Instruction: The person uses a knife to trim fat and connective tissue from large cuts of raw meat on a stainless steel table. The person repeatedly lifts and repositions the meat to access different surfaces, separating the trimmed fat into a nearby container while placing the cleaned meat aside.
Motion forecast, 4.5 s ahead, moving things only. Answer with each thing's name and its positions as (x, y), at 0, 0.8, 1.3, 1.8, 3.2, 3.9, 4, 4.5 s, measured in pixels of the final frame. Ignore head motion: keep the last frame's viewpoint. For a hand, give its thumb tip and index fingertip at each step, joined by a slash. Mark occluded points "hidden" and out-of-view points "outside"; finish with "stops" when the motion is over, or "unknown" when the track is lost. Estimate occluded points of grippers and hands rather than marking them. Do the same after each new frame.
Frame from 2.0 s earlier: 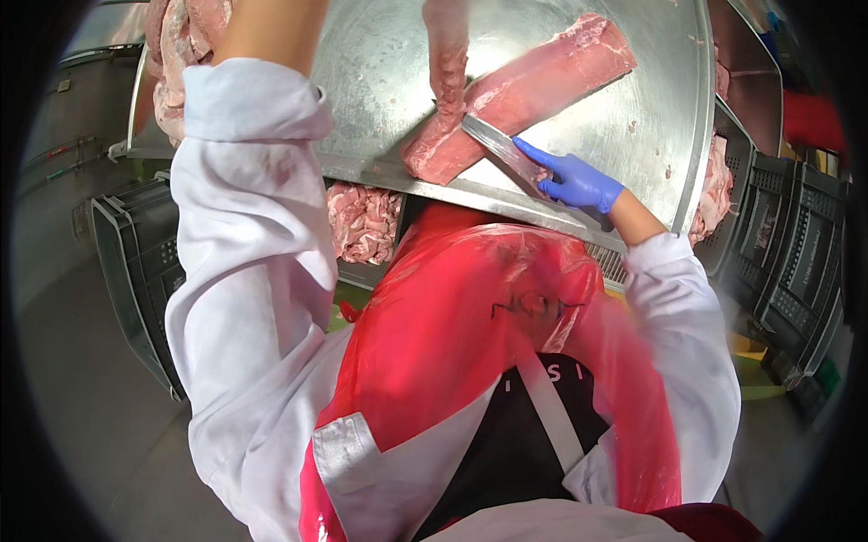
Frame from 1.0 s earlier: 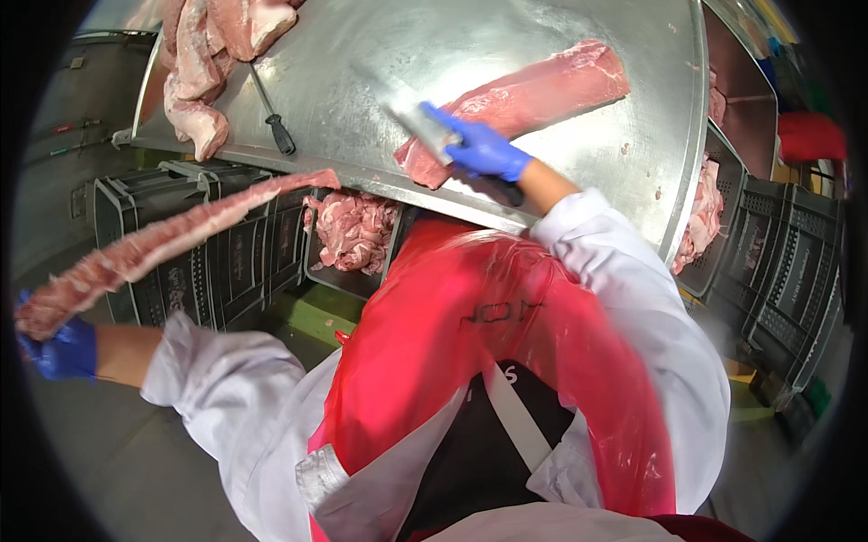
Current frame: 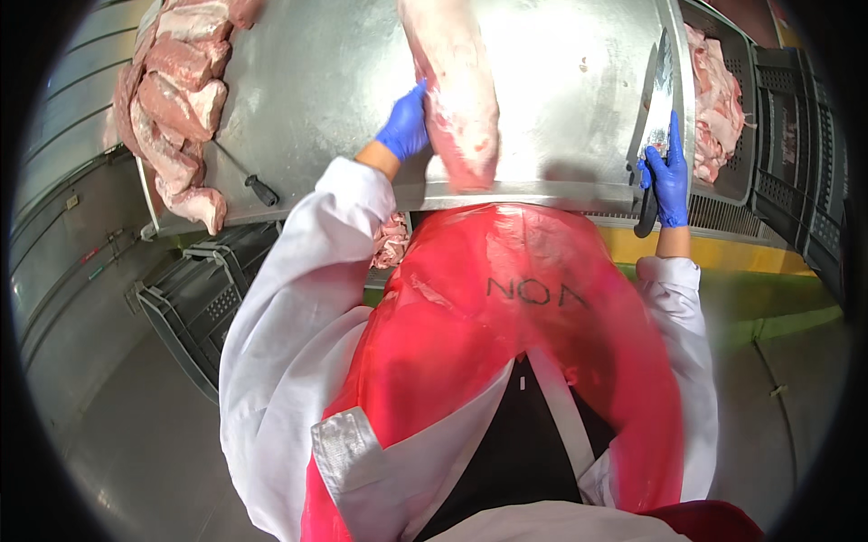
large black-handled knife: (658, 129) (609, 55) (578, 88) (651, 114) (537, 52) (515, 50) (514, 64) (506, 71)
long pork loin: (454, 75) (494, 46) (482, 48) (470, 44) (481, 34) (462, 43) (454, 48) (453, 44)
left hand: (427, 79)/(448, 78) (448, 93)/(431, 48) (448, 88)/(429, 46) (556, 50)/(537, 27) outside (479, 20)/(483, 8) (472, 17)/(479, 6) outside
right hand: (648, 145)/(671, 114) (597, 67)/(624, 39) (564, 103)/(590, 68) (636, 134)/(668, 101) (532, 68)/(525, 31) (520, 61)/(510, 18) (524, 73)/(513, 29) (493, 73)/(480, 33)

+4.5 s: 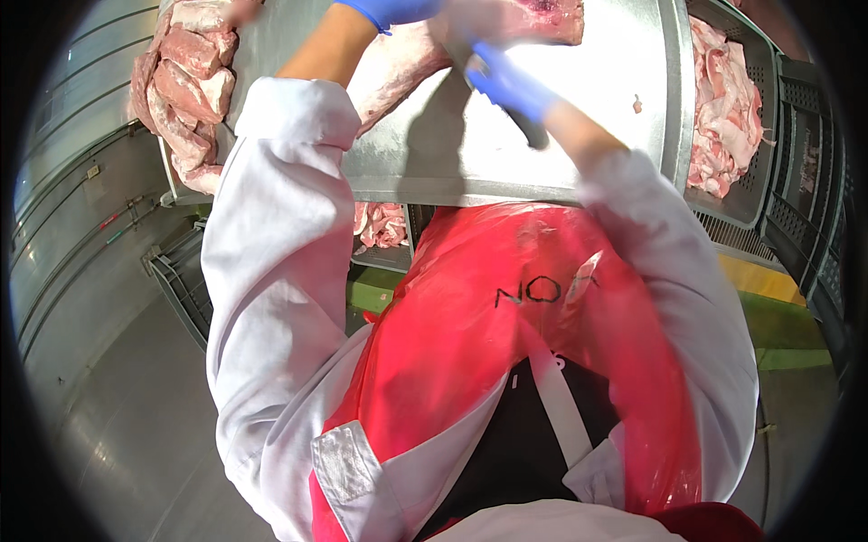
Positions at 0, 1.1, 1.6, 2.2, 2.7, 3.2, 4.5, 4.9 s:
large black-handled knife: (481, 68) (406, 79) (379, 113) (336, 159) (404, 96) (571, 85) (438, 19) (419, 31)
wide pale fat strip: hidden (327, 79) (273, 97) (207, 128) (548, 81) (788, 179) hidden hidden
right hand: (466, 71)/(456, 29) (404, 92)/(384, 49) (385, 124)/(371, 83) (343, 174)/(324, 134) (414, 113)/(392, 62) (564, 106)/(581, 55) (476, 1)/(429, 12) (460, 8)/(431, 5)

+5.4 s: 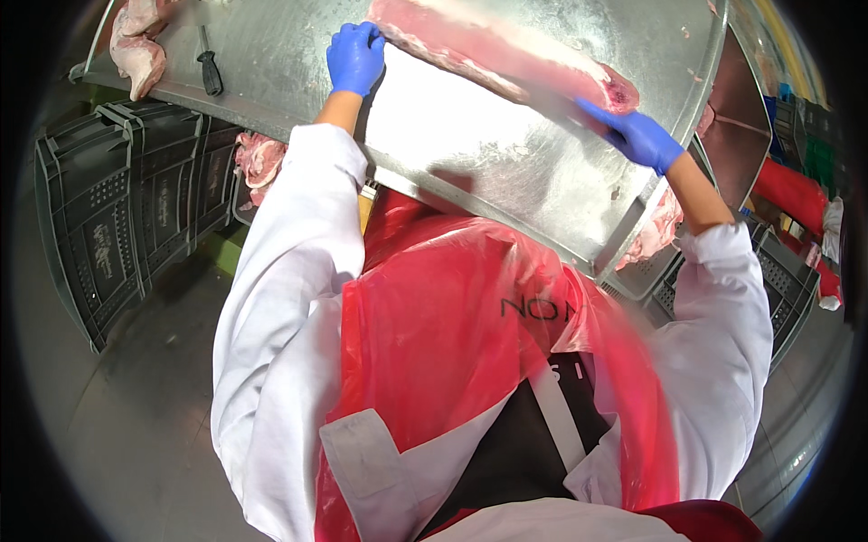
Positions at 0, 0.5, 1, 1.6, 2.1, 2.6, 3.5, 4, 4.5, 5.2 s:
large black-handled knife: (580, 112) (614, 94) (537, 100) (525, 145) (488, 60) (478, 102) (609, 111) (620, 120) (573, 194) (567, 124)
long pork loin: (505, 57) (505, 57) (505, 57) (505, 57) (505, 57) (505, 57) (505, 57) (518, 73) (499, 105) (502, 91)
short pink meat trimming: hidden hidden (508, 86) (442, 78) (459, 64) (351, 101) (219, 180) hidden hidden hidden
left hand: (380, 39)/(373, 35) (523, 91)/(523, 103) (518, 95)/(523, 105) (436, 93)/(436, 103) (468, 85)/(455, 79) (481, 42)/(473, 44) (213, 186)/(206, 180) (433, 73)/(429, 29) (455, 103)/(448, 64) (555, 53)/(541, 48)
right hand: (610, 132)/(582, 101) (608, 121)/(622, 83) (559, 131)/(553, 96) (541, 166)/(536, 126) (511, 90)/(505, 49) (471, 103)/(478, 71) (582, 123)/(617, 98) (601, 133)/(624, 107) (570, 203)/(594, 164) (568, 123)/(577, 84)

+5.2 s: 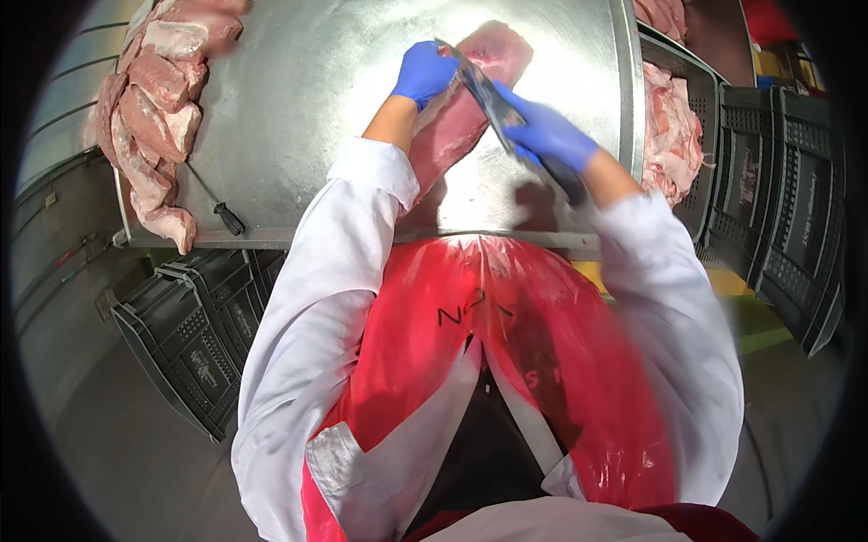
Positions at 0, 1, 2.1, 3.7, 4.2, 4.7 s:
large black-handled knife: (505, 119) (477, 158) (392, 172) (280, 289) (626, 169) (521, 143)
long pork loin: (454, 115) (315, 149) stops
thin strip of fat and meat: (446, 51) (403, 96) (303, 162) hidden (439, 130) (470, 112)
left hand: (457, 61)/(447, 63) (392, 25)/(388, 34) (244, 67)/(244, 68) unknown
right hand: (502, 119)/(493, 75) (467, 153)/(447, 111) (403, 181)/(382, 147) (294, 293)/(262, 273) (616, 184)/(638, 157) (538, 169)/(531, 139)

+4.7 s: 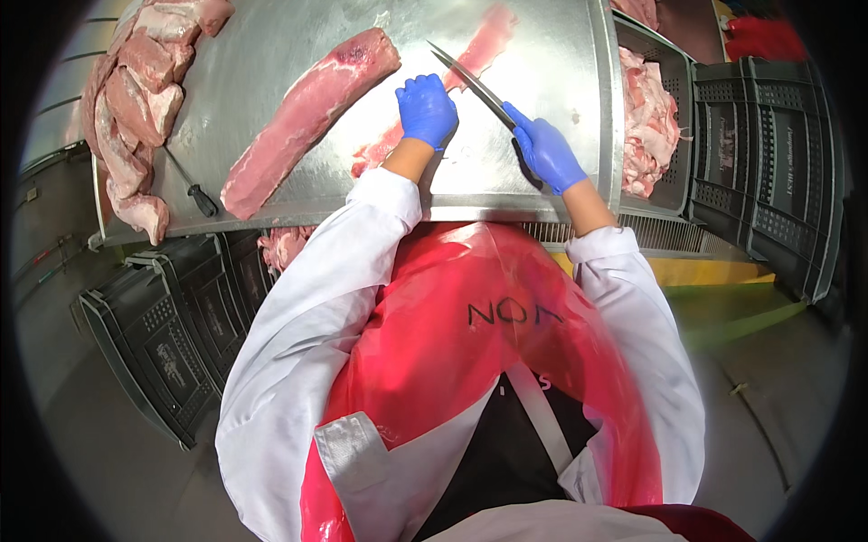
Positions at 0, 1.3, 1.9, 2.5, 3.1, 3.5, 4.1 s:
large black-handled knife: (499, 108) (516, 82) (509, 74) (563, 80) (553, 90) (508, 86) (533, 104)
thin strip of fat and meat: (448, 84) (449, 97) (399, 94) (464, 118) (378, 115) (467, 46) (421, 107)
small pink meat scrap: hidden hidden (489, 52) (567, 49) (538, 58) (500, 74) (500, 73)
left hand: (446, 98)/(437, 89) (436, 122)/(433, 119) (371, 113)/(367, 114) (425, 103)/(427, 99) (338, 97)/(347, 73) outside (383, 179)/(389, 158)
right hand: (518, 132)/(509, 105) (528, 105)/(522, 80) (522, 89)/(512, 66) (569, 85)/(569, 71) (564, 91)/(550, 88) (523, 94)/(508, 91) (542, 120)/(539, 97)

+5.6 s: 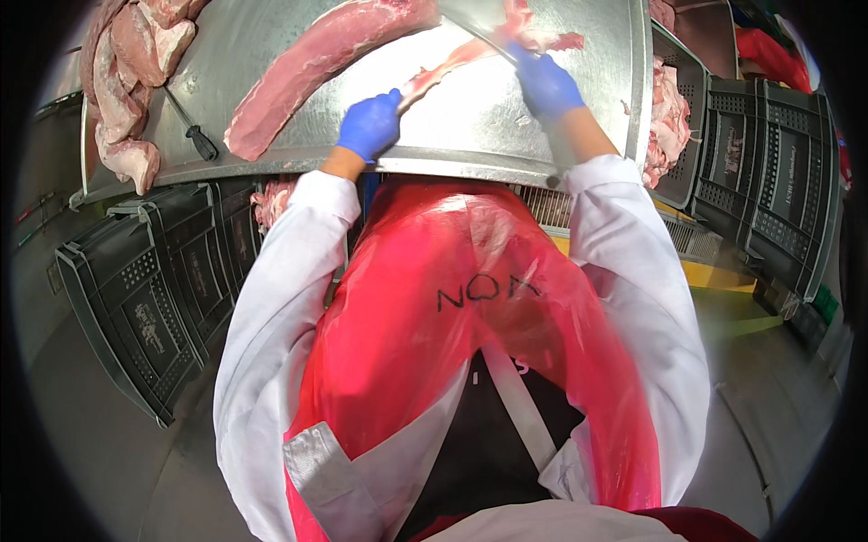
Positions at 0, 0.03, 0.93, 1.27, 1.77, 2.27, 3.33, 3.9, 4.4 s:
large black-handled knife: (513, 57) (512, 57) (518, 29) (582, 56) (566, 122) (589, 129) (628, 122) (671, 155) (586, 103)
thin strip of fat and meat: (441, 70) (433, 71) (433, 78) (360, 92) outside (765, 180) hidden hidden hidden
small pink meat scrap: (559, 42) (559, 42) (563, 31) (616, 44) (549, 116) (549, 116) (549, 116) (608, 97) hidden
small pink meat scrap: (515, 18) (512, 18) (510, 11) (568, 31) (676, 62) hidden (498, 63) (583, 137) (292, 168)
left hand: (400, 111)/(400, 104) (390, 108)/(390, 102) (371, 143)/(379, 134) (279, 145)/(282, 133) outside (780, 195)/(775, 168) (501, 72)/(498, 49) (593, 150)/(610, 125) (307, 170)/(299, 163)
right hand: (521, 67)/(515, 44) (526, 72)/(519, 49) (519, 44)/(515, 25) (589, 68)/(588, 47) (578, 141)/(559, 142) (603, 128)/(584, 126) (646, 146)/(636, 132) (680, 173)/(669, 159) (598, 124)/(586, 118)

